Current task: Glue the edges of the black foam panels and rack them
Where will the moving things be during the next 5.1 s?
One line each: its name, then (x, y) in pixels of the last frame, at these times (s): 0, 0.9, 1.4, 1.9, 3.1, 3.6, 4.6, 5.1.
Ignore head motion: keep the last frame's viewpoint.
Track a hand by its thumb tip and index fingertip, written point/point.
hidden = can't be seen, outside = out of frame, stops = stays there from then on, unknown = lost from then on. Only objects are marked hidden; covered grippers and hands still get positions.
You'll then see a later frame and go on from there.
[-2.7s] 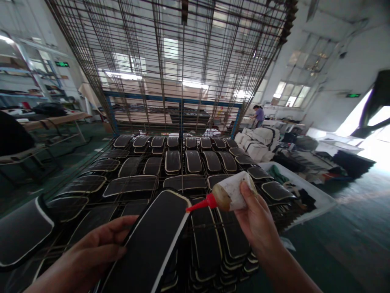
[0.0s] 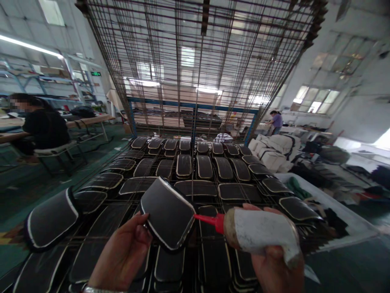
glue bottle with red nozzle: (256, 231) (210, 235) (197, 234) (230, 224) (249, 206) (249, 208) (242, 248) outside
black foam panel with white edging: hidden (186, 201) (179, 203) (180, 230) (161, 266) (164, 264) (156, 277) (156, 261)
right hand: (272, 246)/(267, 217) (224, 224)/(206, 219) (216, 220)/(198, 214) (237, 205)/(223, 203) (265, 195)/(252, 188) (265, 198)/(256, 194) (260, 244)/(246, 219) outside/(261, 261)

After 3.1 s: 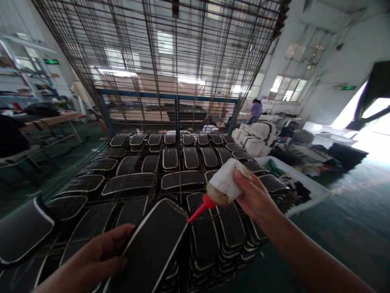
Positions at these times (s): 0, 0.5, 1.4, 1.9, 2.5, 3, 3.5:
glue bottle with red nozzle: (225, 184) (226, 186) (220, 219) (227, 262) (218, 209) (208, 195) (213, 183)
black foam panel with white edging: (150, 250) (152, 248) (145, 259) (145, 247) (148, 246) (149, 242) (161, 238)
left hand: (130, 256)/(137, 230) (138, 255)/(143, 232) (146, 238)/(153, 219) (142, 224)/(149, 209) (145, 223)/(148, 210) (147, 222)/(149, 208) (158, 222)/(161, 206)
right hand: (236, 171)/(228, 169) (238, 175)/(233, 174) (232, 211)/(224, 196) (254, 283)/(232, 224) (231, 206)/(224, 188) (216, 184)/(213, 183) (222, 173)/(220, 171)

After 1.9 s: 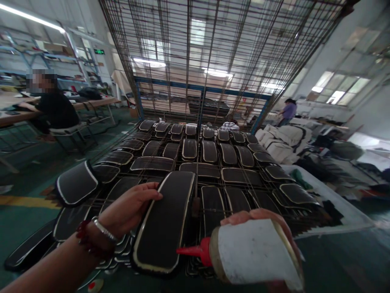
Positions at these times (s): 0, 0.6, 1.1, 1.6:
glue bottle with red nozzle: (250, 252) (241, 203) (229, 188) (235, 178)
black foam panel with white edging: (166, 219) (169, 219) (170, 216) (179, 216)
left hand: (165, 199)/(171, 188) (168, 199)/(171, 189) (169, 199)/(171, 188) (179, 201)/(181, 189)
right hand: (281, 279)/(258, 219) (257, 203)/(249, 184) (241, 179)/(235, 178) (248, 169)/(244, 167)

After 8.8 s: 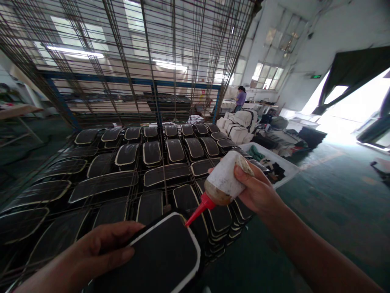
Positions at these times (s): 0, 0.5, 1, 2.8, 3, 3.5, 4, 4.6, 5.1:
glue bottle with red nozzle: (226, 180) (232, 184) (225, 176) (223, 211) (231, 216) (228, 232) (241, 216) (219, 241) (203, 226)
black foam panel with white edging: hidden hidden (147, 233) hidden (144, 208) (148, 209) (148, 215) (145, 213) (137, 188)
right hand: (234, 167)/(228, 161) (243, 170)/(234, 166) (235, 165)/(232, 166) (236, 211)/(232, 190) (245, 224)/(241, 196) (248, 240)/(239, 205) (258, 225)/(252, 195) (232, 240)/(225, 214) (211, 209)/(196, 208)

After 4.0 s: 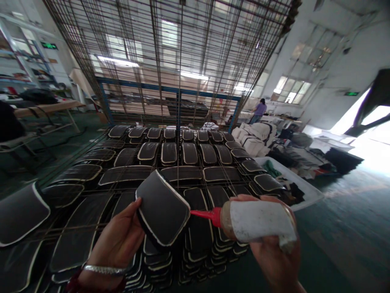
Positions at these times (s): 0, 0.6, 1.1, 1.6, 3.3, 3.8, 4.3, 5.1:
glue bottle with red nozzle: (253, 221) (228, 243) (213, 228) (199, 222) (245, 183) (245, 184) (239, 195) (229, 220)
black foam panel with white edging: (163, 208) (160, 205) (157, 182) (175, 197) hidden hidden (167, 234) (159, 241)
left hand: (143, 203)/(153, 195) (144, 204)/(151, 194) (152, 194)/(149, 186) (180, 220)/(177, 209) unknown
right hand: (271, 231)/(266, 204) (243, 243)/(236, 220) (223, 213)/(207, 210) (214, 207)/(202, 202) (256, 174)/(251, 167) (256, 175)/(250, 174) (250, 185)/(245, 183) (241, 212)/(234, 197)

